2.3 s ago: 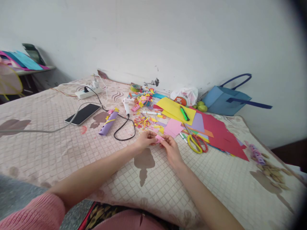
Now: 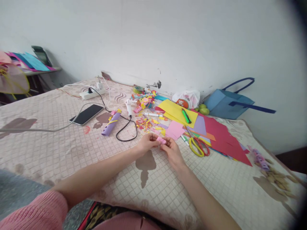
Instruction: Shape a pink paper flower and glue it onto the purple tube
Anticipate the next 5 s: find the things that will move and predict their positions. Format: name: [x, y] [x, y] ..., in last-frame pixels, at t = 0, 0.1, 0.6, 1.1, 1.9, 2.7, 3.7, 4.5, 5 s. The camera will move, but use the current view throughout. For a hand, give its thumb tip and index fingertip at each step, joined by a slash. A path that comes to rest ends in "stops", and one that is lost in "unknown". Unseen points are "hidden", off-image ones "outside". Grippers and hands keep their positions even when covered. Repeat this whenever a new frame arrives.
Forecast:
pink paper flower: [161, 141] [161, 141] [161, 142] [160, 143] [162, 147] [161, 145] [159, 141] [165, 143] [160, 140]
left hand: [163, 143]/[160, 140] [163, 143]/[159, 139] [163, 144]/[159, 139] [163, 148]/[161, 141] [163, 151]/[161, 143] [162, 142]/[159, 140] [163, 145]/[161, 141] [161, 139]/[160, 138] [161, 139]/[159, 137]
right hand: [161, 144]/[163, 139] [161, 144]/[163, 139] [163, 142]/[165, 139] [162, 142]/[162, 141] [163, 144]/[163, 141] [162, 143]/[162, 140] [162, 143]/[161, 142] [167, 141]/[164, 140] [163, 144]/[159, 141]

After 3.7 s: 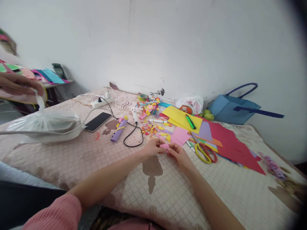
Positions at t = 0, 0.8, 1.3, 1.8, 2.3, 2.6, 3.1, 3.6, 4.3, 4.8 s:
pink paper flower: [165, 147] [171, 149] [166, 146] [167, 146] [168, 146] [168, 146] [168, 145] stops
left hand: [169, 151]/[167, 147] [166, 144]/[166, 143] stops

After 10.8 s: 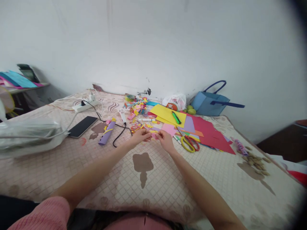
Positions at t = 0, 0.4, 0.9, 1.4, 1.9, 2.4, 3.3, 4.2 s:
pink paper flower: [155, 136] [151, 135] [151, 136] [149, 136] [150, 135] [149, 137] [146, 142] [145, 142]
left hand: [153, 134]/[151, 136] [151, 133]/[149, 136] [150, 134]/[149, 133] [149, 136]/[149, 134] [150, 136]/[149, 134] [148, 137]/[150, 135] [146, 140]/[146, 141] [143, 142]/[144, 143]
right hand: [157, 134]/[158, 138] [153, 133]/[152, 135] [153, 135]/[154, 138] [151, 136]/[152, 134] [152, 136]/[151, 134] [150, 138]/[149, 140] [148, 140]/[148, 142] [146, 142]/[146, 144]

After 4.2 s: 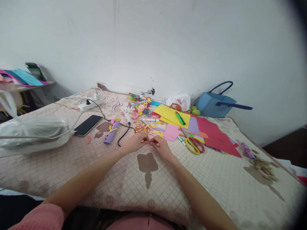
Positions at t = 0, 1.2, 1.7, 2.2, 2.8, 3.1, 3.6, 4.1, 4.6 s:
pink paper flower: [150, 142] [114, 130] [127, 134] [130, 137] [131, 137] [131, 137] [114, 129] [107, 129] [111, 130]
white hot glue gun: [127, 115] [137, 109] [149, 134] [150, 137] [150, 138] [150, 138] [139, 115] [131, 115] [130, 114]
left hand: [148, 142]/[149, 144] [112, 130]/[113, 131] [124, 136]/[126, 136] [126, 139]/[129, 138] [127, 138]/[130, 138] [127, 138]/[130, 138] [111, 130]/[110, 130] [107, 129]/[103, 131] [109, 131]/[106, 133]
right hand: [150, 143]/[150, 144] [135, 113]/[135, 116] [147, 143]/[152, 150] [150, 146]/[155, 155] [149, 147]/[154, 154] [149, 146]/[153, 153] [136, 118]/[137, 122] [131, 120]/[132, 119] [125, 126]/[123, 123]

